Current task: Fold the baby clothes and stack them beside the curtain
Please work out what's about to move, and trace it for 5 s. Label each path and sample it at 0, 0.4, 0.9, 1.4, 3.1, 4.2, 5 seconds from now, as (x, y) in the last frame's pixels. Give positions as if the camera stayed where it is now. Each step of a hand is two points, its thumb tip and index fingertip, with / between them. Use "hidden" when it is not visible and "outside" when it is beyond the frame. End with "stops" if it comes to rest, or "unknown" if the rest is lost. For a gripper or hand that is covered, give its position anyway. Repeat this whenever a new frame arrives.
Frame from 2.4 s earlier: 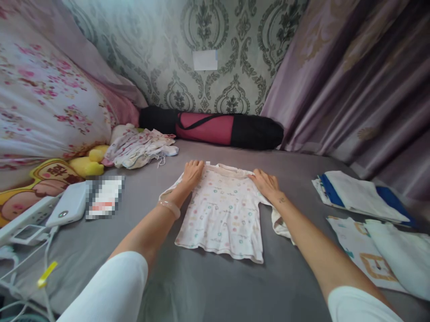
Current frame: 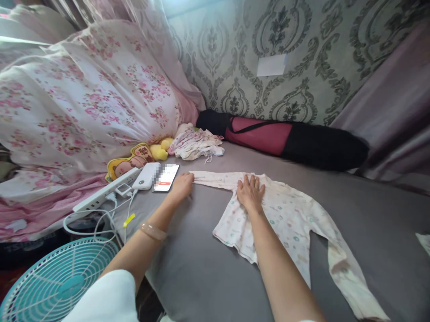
white patterned long-sleeve baby shirt: (272, 219) (271, 219) (271, 219) (272, 220) (261, 218) (259, 218) (256, 214)
left hand: (189, 182)/(194, 180) (196, 174)/(192, 173) (192, 164)/(190, 162) (194, 166)/(195, 162) (204, 175)/(201, 172) (309, 216)/(306, 204) (314, 219)/(308, 203)
right hand: (240, 182)/(246, 176) (239, 181)/(242, 174) (233, 182)/(239, 175) (233, 182)/(239, 175) (332, 223)/(326, 225) (424, 249)/(425, 241) (416, 251)/(413, 244)

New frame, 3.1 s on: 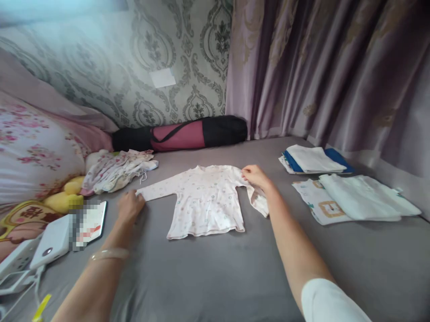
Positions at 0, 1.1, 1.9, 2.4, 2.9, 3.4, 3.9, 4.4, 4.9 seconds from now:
left hand: (140, 194)/(137, 193) (232, 177)/(230, 171) (234, 177)/(230, 170) (237, 179)/(230, 170) (232, 178)/(229, 171) (232, 179)/(229, 172) (207, 189)/(207, 182) (176, 225)/(169, 234) (170, 222)/(165, 227)
right hand: (241, 174)/(240, 177) (274, 163)/(275, 159) (275, 166)/(275, 163) (274, 171)/(272, 168) (238, 179)/(239, 172) (266, 179)/(269, 173) (260, 187)/(257, 185) (239, 221)/(245, 226) (244, 216)/(245, 215)

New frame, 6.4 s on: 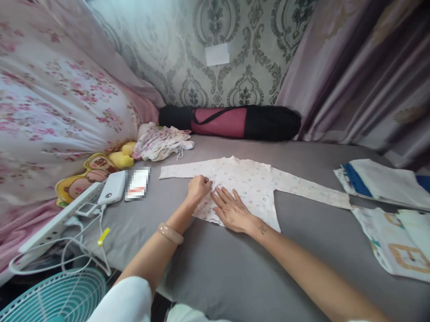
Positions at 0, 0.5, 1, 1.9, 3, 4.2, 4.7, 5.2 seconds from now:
white patterned long-sleeve baby shirt: (238, 191) (236, 194) (241, 197) (235, 196) (235, 195) (246, 197) (243, 198) (240, 197)
left hand: (211, 182)/(207, 185) (229, 184)/(226, 171) (238, 171)/(237, 162) unknown
right hand: (215, 208)/(213, 193) (238, 184)/(242, 171) (244, 172)/(248, 163) (275, 178)/(284, 172) (321, 192)/(330, 187) (287, 156)/(286, 155) (252, 182)/(247, 182) (268, 185)/(270, 179)

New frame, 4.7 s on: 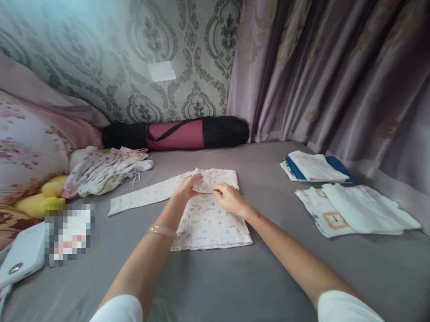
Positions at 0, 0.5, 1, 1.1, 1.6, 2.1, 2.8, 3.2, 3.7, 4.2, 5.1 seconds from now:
left hand: (202, 175)/(202, 175) (193, 180)/(193, 176) (190, 180)/(189, 176) (189, 180)/(188, 176) (189, 182)/(194, 175) (204, 188)/(200, 179) (201, 189)/(191, 179) (150, 195)/(140, 190) (111, 209)/(112, 205) (112, 205)/(111, 204) (114, 189)/(111, 189)
right hand: (216, 191)/(212, 193) (232, 190)/(234, 183) (220, 184)/(226, 174) (220, 185)/(226, 175) (217, 184)/(221, 175) (211, 189)/(211, 178) (220, 182)/(226, 171) (212, 186)/(217, 175) (191, 190)/(196, 178) (177, 190)/(183, 177) (175, 193)/(180, 181)

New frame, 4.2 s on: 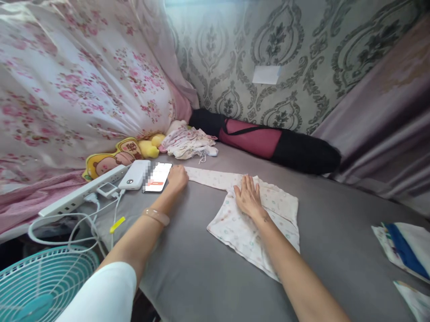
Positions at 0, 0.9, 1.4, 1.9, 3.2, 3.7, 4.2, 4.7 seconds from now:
left hand: (184, 172)/(182, 171) (192, 162)/(191, 161) (199, 149)/(199, 145) (241, 154)/(239, 156) (243, 188)/(243, 180) (243, 186)/(241, 178) (229, 176)/(232, 174) (236, 181)/(238, 178)
right hand: (236, 188)/(243, 179) (232, 190)/(238, 181) (232, 191)/(234, 182) (258, 186)/(253, 180) unknown

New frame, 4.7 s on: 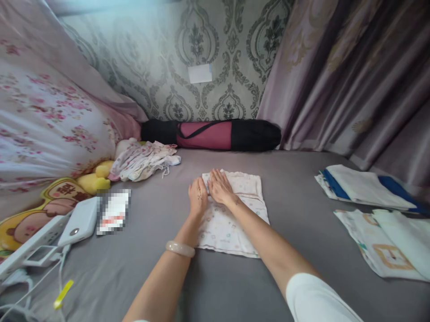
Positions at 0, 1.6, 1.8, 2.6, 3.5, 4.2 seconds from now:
left hand: (201, 181)/(203, 177) (210, 186)/(209, 182) unknown
right hand: (208, 181)/(210, 172) (240, 186)/(242, 177) (254, 189)/(252, 178) (274, 254)/(265, 244) (252, 261)/(236, 241) (282, 279)/(267, 263)

